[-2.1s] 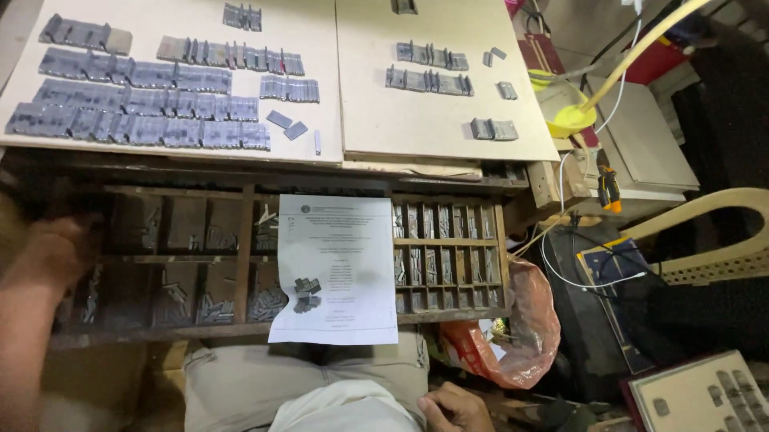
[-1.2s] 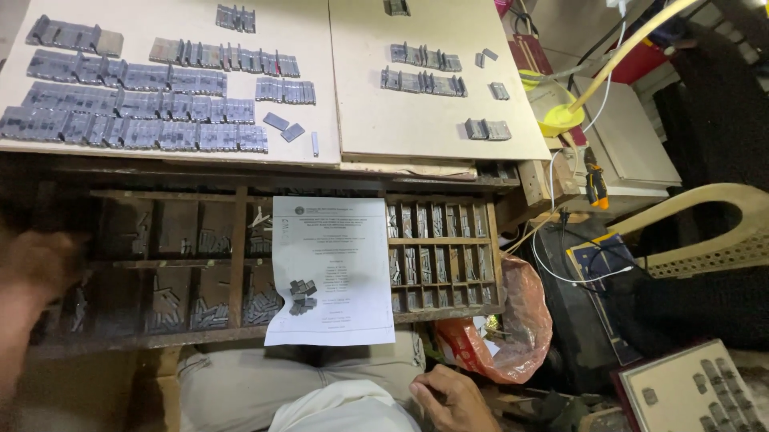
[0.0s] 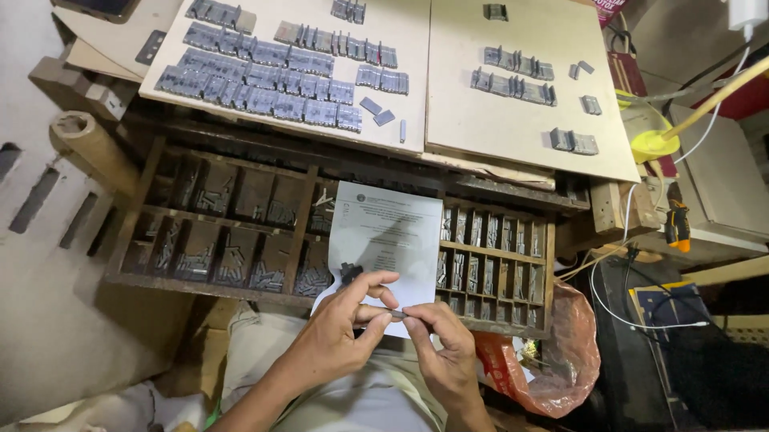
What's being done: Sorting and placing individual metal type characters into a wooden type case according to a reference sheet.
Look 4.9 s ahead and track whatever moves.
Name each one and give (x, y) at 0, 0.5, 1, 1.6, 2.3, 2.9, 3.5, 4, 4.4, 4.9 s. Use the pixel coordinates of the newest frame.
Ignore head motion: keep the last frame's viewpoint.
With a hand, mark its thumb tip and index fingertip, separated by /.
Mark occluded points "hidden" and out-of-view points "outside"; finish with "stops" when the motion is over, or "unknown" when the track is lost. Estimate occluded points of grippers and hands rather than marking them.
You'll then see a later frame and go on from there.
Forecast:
short row of metal type: (387, 314) hidden hidden hidden hidden (422, 322) (418, 325) (388, 340) (387, 336) (411, 326)
single metal type piece: hidden hidden hidden hidden (451, 305) (434, 322) hidden hidden hidden hidden
left hand: (385, 319)/(400, 280) (381, 333)/(396, 318) (390, 329)/(398, 314) (388, 314)/(396, 294) (432, 308)/(435, 286) (433, 331)/(438, 305) (428, 334)/(436, 310) (403, 344)/(421, 331) (410, 338)/(422, 326) (407, 323)/(414, 311)
right hand: (408, 321)/(401, 312) (400, 330)/(391, 331) (450, 276)/(444, 272) (462, 276)/(458, 276) (462, 310)/(456, 297) (438, 328)/(432, 313) (432, 332)/(429, 318) (499, 296)/(495, 288) (469, 277)/(469, 262) (473, 280)/(469, 282)

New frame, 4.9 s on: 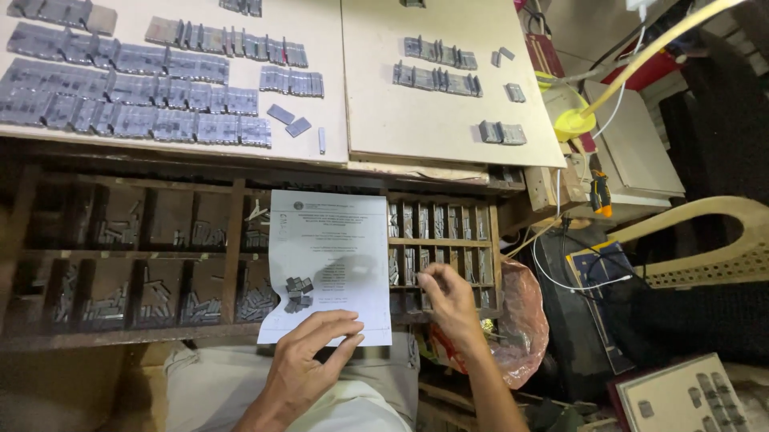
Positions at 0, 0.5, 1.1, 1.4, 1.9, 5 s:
short row of metal type: (362, 344) (387, 328) hidden hidden hidden hidden
left hand: (358, 341)/(364, 327) (399, 340)/(399, 314) (358, 341)/(364, 318) (338, 340)/(344, 314) (323, 332)/(336, 313) outside
right hand: (423, 278)/(418, 281) (425, 328)/(416, 331) (444, 224)/(440, 219) (431, 195)/(444, 206) (437, 199)/(441, 203) unknown

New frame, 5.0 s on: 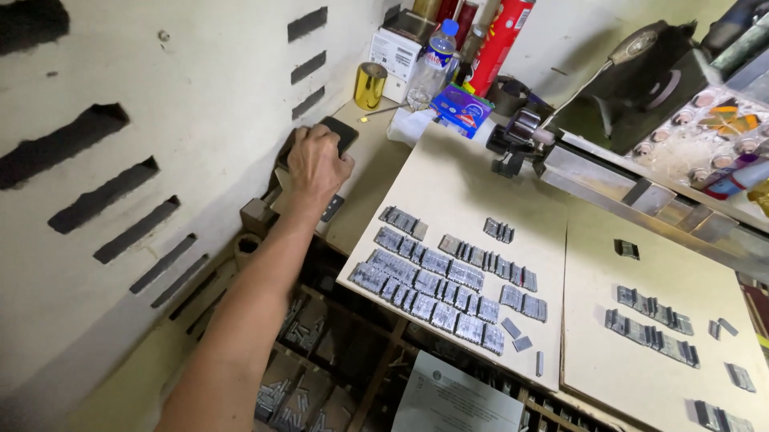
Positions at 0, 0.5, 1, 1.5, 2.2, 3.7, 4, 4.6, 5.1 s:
white printed reference sheet: (454, 408) (454, 408) (454, 408) (454, 408) (454, 408) (454, 408) (454, 408) (454, 408) outside
left hand: (338, 156)/(333, 150) (335, 145)/(334, 136) (312, 382)/(312, 384) outside outside outside outside outside outside

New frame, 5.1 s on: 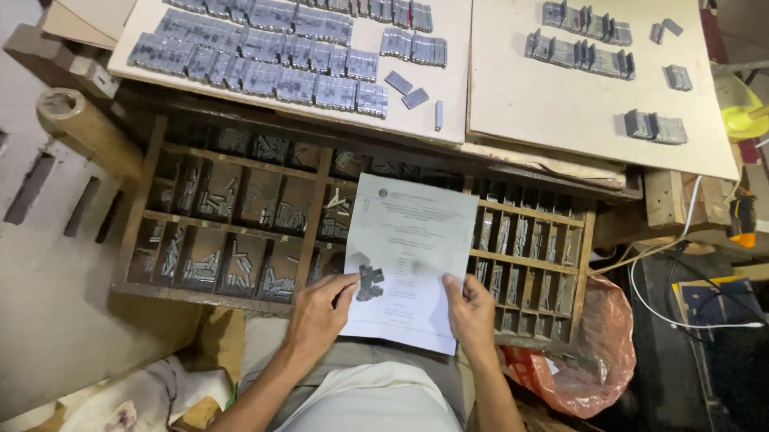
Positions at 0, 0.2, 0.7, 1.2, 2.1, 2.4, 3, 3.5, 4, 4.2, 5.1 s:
white printed reference sheet: (407, 262) (438, 258) (511, 294) (490, 291) (523, 293) (492, 314) (386, 239) (389, 265) (384, 253) (374, 225) (340, 264)
pile of dark metal spacers: (370, 283) (396, 278) (466, 311) (459, 303) hidden hidden hidden hidden hidden hidden hidden
short row of metal type: hidden hidden hidden hidden hidden hidden (309, 289) (316, 293) (310, 285) (311, 271) hidden
left hand: (352, 289)/(357, 273) (377, 280)/(387, 273) (453, 315)/(459, 300) (433, 301)/(441, 287) (419, 327)/(447, 315) (383, 279)/(385, 265) (331, 273)/(336, 265) (332, 277)/(334, 269) (324, 271)/(323, 261) (325, 253)/(325, 245) (284, 292)/(286, 273)
right hand: (448, 278)/(459, 301) (476, 276)/(470, 285) (555, 310)/(549, 314) (538, 310)/(536, 306) (587, 296)/(584, 296) (534, 318)/(530, 315) (421, 246)/(424, 244) (464, 284)/(466, 274) (423, 268)/(426, 247) (430, 257)/(435, 235) (421, 277)/(422, 261)

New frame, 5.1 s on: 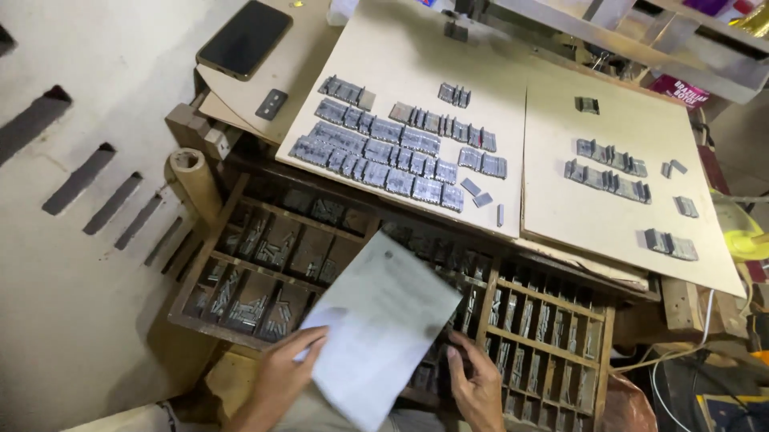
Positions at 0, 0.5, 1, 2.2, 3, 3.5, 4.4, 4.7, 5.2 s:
white printed reference sheet: (377, 326) (311, 333) (327, 325) (385, 305) (416, 309) (425, 312) stops
small brownish metal block: hidden hidden hidden (457, 321) (437, 258) stops
short row of metal type: hidden hidden hidden hidden hidden (350, 358) (406, 366) (406, 373) (407, 385)
left hand: (322, 346)/(327, 328) (253, 372)/(254, 363) (273, 373)/(275, 360) (342, 338)/(342, 326) (386, 351)/(385, 338) (363, 360)/(365, 346) (416, 376)/(417, 349) (411, 389)/(418, 375) (431, 388)/(438, 374)
right hand: (451, 350)/(451, 334) (397, 235)/(403, 241) (386, 237)/(399, 245) (458, 322)/(464, 311) (447, 260)/(441, 252) (483, 307)/(483, 299) (492, 378)/(492, 368) (505, 409)/(500, 399) (514, 324)/(517, 329)

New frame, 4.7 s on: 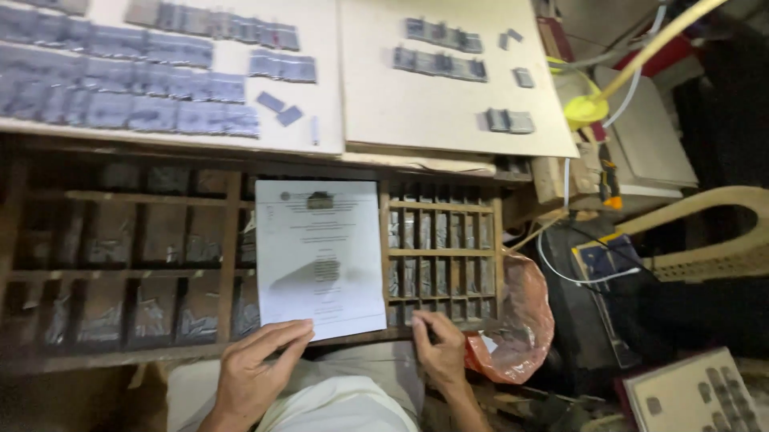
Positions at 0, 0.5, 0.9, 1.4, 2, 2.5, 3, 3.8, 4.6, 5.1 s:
short row of metal type: (295, 331) (298, 343) (301, 335) (304, 325) (319, 352) (336, 337) (335, 336) (337, 353) (339, 346) (339, 361)
single metal type piece: hidden hidden hidden hidden (382, 307) (360, 322) (360, 327) hidden hidden hidden
left hand: (308, 343)/(311, 327) (326, 335)/(330, 319) (325, 321)/(326, 308) (319, 328)/(318, 306) (348, 340)/(348, 328) (353, 337)/(350, 315) (350, 337)/(348, 315) (357, 353)/(358, 331) (354, 347)/(356, 322) (357, 360)/(363, 333)
right hand: (416, 322)/(411, 314) (413, 241)/(416, 245) (420, 242)/(416, 238) (424, 244)/(421, 240) (388, 305)/(383, 293) (366, 327)/(367, 310) (370, 337)/(365, 318) (364, 339)/(355, 335) (366, 340)/(356, 323) (359, 356)/(360, 332)

